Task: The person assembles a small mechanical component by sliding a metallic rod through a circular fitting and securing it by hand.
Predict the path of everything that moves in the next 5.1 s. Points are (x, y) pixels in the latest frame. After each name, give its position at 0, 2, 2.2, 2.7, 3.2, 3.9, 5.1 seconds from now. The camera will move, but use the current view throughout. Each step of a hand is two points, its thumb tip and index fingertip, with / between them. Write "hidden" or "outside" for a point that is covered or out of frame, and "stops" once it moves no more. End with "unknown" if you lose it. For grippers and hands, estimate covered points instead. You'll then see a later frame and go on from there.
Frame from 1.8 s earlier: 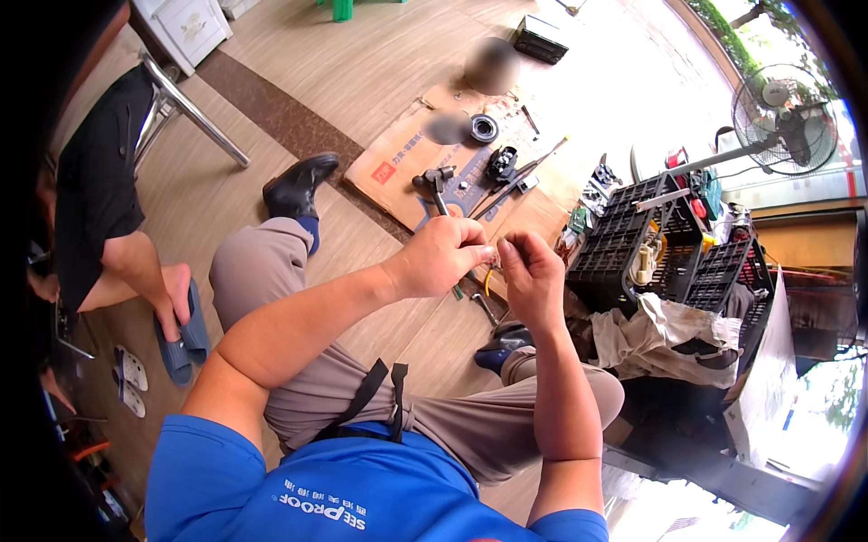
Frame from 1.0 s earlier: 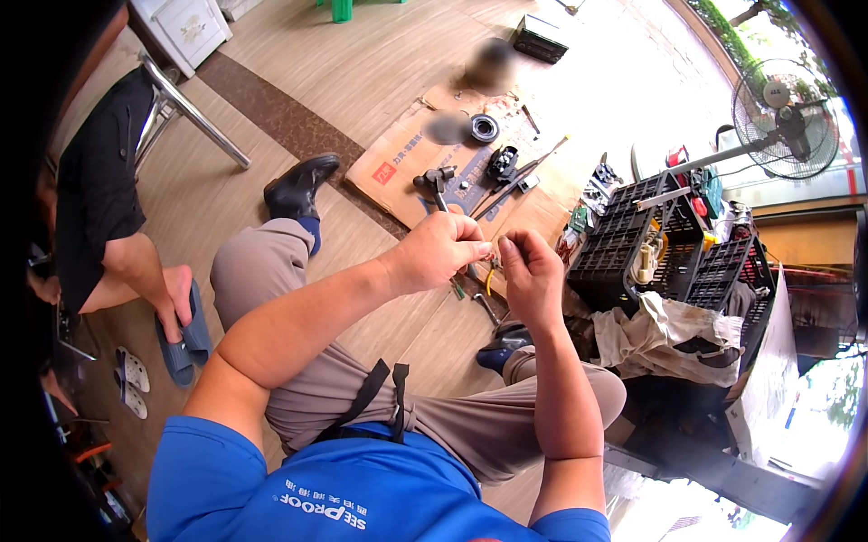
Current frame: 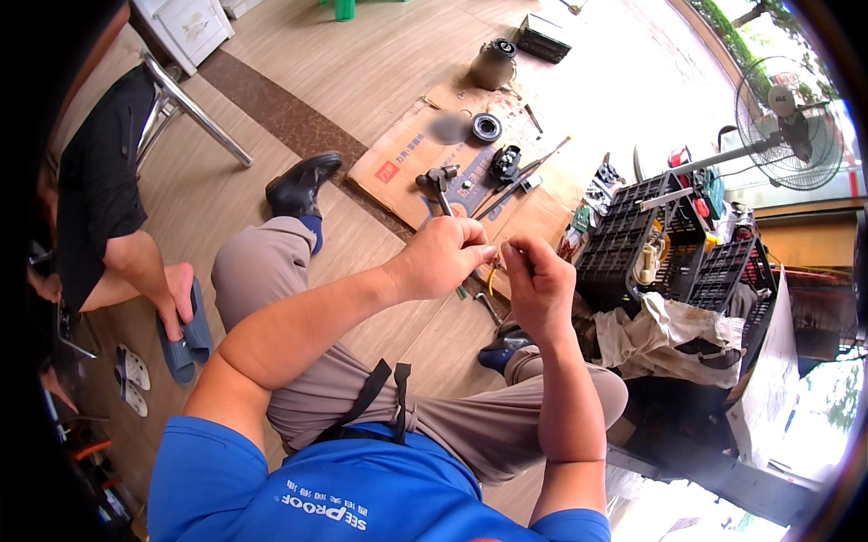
small copper-wound metal fitting: (495, 257) (492, 251) (491, 249) (497, 255) (495, 247) (489, 247) (483, 238)
left hand: (486, 250)/(481, 257) (490, 248)/(487, 257) (486, 243)/(480, 249) (488, 249)/(484, 258) (489, 243)/(486, 253) (479, 239)/(478, 247) (476, 232)/(476, 242)
right hand: (504, 252)/(508, 247) (499, 250)/(489, 238) (501, 253)/(497, 252) (505, 250)/(503, 253) (498, 249)/(495, 255) (496, 258)/(498, 252) (505, 243)/(500, 218)

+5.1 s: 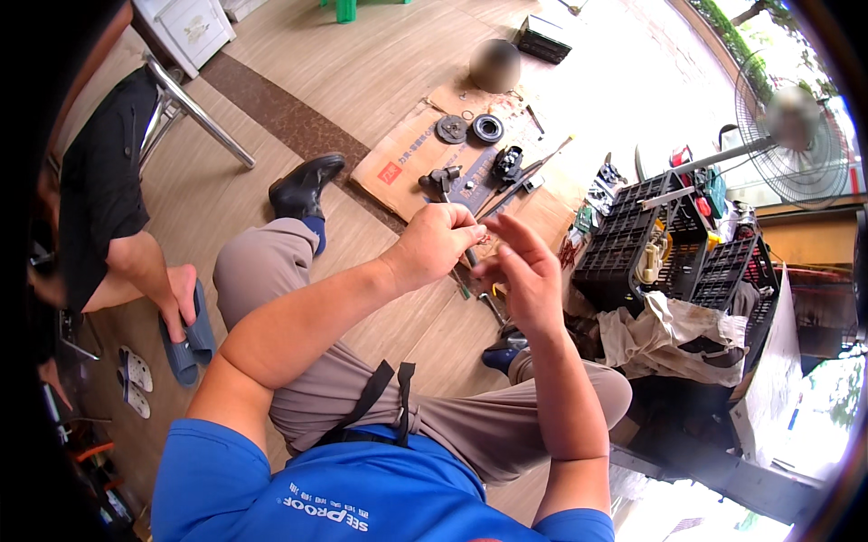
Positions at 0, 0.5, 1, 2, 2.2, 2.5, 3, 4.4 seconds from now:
small copper-wound metal fitting: (486, 237) (483, 236) (488, 237) (487, 237) (491, 249) (492, 256) (483, 234) (487, 244)
left hand: (478, 231)/(478, 241) (475, 226)/(476, 237) (480, 228)/(478, 239) (478, 228)/(472, 238) (480, 242)/(474, 251) (484, 252)/(479, 261) (477, 232)/(475, 242) (478, 236)/(474, 246)
right hand: (508, 241)/(502, 217) (486, 248)/(477, 237) (490, 251)/(489, 215) (488, 249)/(488, 249) (500, 246)/(505, 242) (501, 243)/(504, 241) (487, 248)/(488, 247) (494, 254)/(495, 248)

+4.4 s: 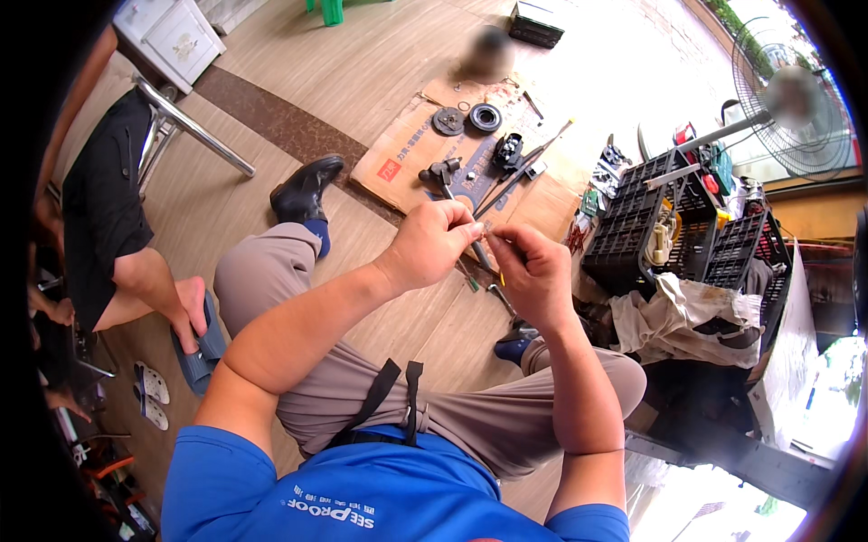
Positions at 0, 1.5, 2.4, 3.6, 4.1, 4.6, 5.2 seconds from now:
small copper-wound metal fitting: (484, 233) (481, 242) (475, 237) (464, 219) (482, 246) (476, 244) (477, 235)
left hand: (475, 226)/(471, 237) (477, 238)/(475, 248) (469, 229)/(463, 239) (463, 210)/(465, 221) (476, 239)/(470, 248) (476, 239)/(475, 250) (475, 226)/(476, 238)
right hand: (492, 243)/(492, 237) (492, 226)/(491, 226) (487, 244)/(490, 239) (472, 253)/(473, 248) (502, 237)/(503, 231) (489, 231)/(485, 233) (484, 244)/(476, 212)

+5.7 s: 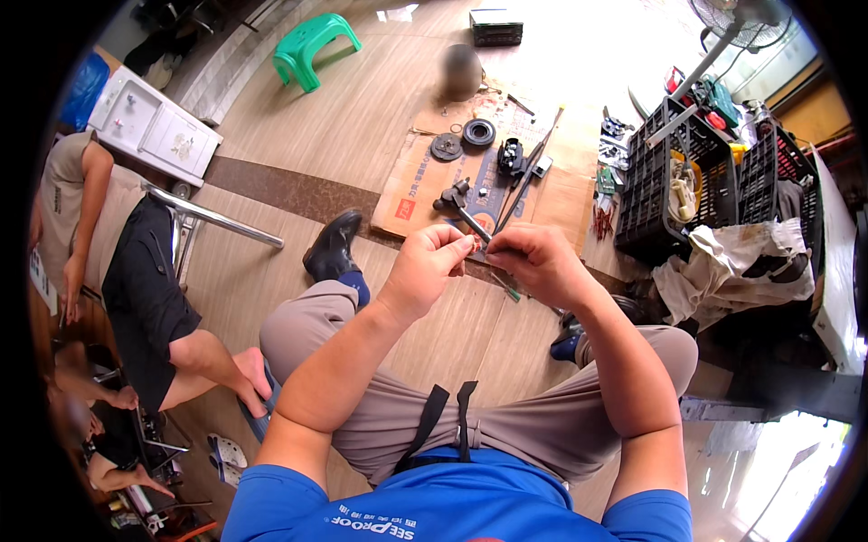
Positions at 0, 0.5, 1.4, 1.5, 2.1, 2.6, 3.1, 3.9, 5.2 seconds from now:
small copper-wound metal fitting: (476, 244) (478, 248) (485, 259) (485, 261) (467, 240) (461, 230) (482, 250) (465, 238) (488, 257)
left hand: (471, 241)/(474, 251) (473, 240)/(476, 252) (479, 257)/(481, 266) (480, 257)/(483, 265) (462, 235)/(465, 245) (451, 224)/(461, 235) (475, 249)/(473, 259) (461, 234)/(465, 244) (479, 254)/(479, 265)
right hand: (494, 259)/(493, 251) (489, 263)/(494, 261) (492, 252)/(495, 248) (492, 250)/(495, 246) (495, 240)/(496, 242) (477, 264)/(479, 262) (495, 246)/(500, 242) (505, 237)/(497, 236) (493, 239)/(494, 237)

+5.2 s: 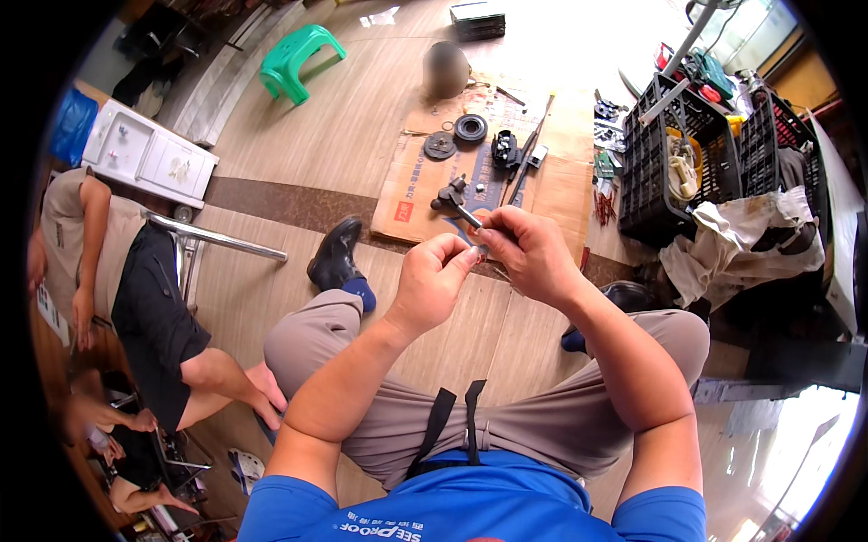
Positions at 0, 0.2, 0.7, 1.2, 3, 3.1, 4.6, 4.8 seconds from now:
small copper-wound metal fitting: (481, 253) (473, 250) (457, 239) (481, 254) (469, 247) (469, 247) (458, 241) (465, 244)
left hand: (473, 251)/(474, 262) (466, 245)/(469, 257) (452, 231)/(457, 242) (472, 251)/(472, 262) (461, 242)/(455, 249) (462, 243)/(455, 249) (449, 232)/(455, 241) (459, 238)/(461, 249)
right hand: (484, 235)/(486, 233) (483, 238)/(485, 238) (477, 264)/(472, 257) (486, 232)/(488, 231) (482, 253)/(487, 252) (483, 253)/(487, 252) (473, 263)/(470, 256) (476, 257)/(476, 253)

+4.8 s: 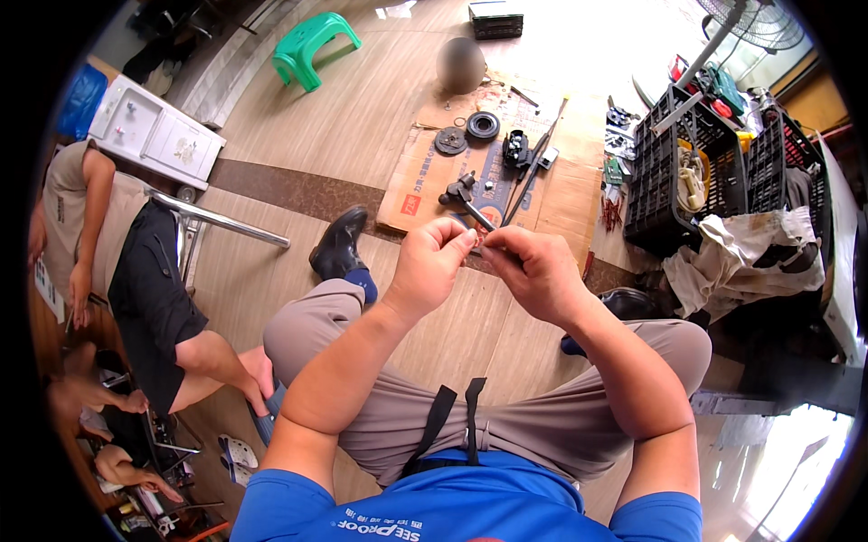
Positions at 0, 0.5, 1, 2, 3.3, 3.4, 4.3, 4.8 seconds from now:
small copper-wound metal fitting: (477, 240) (490, 252) (465, 228) (498, 264) (470, 237) (476, 240) (469, 234) (489, 254)
left hand: (472, 234)/(473, 244) (485, 246)/(486, 256) (459, 222)/(465, 234) (491, 258)/(490, 267) (466, 228)/(467, 240) (472, 234)/(473, 246) (463, 227)/(469, 237) (482, 248)/(481, 258)
right hand: (489, 254)/(489, 249) (498, 238)/(499, 235) (483, 264)/(484, 260) (510, 226)/(513, 227) (479, 248)/(481, 249) (483, 244)/(485, 242) (482, 257)/(481, 251) (498, 233)/(501, 232)

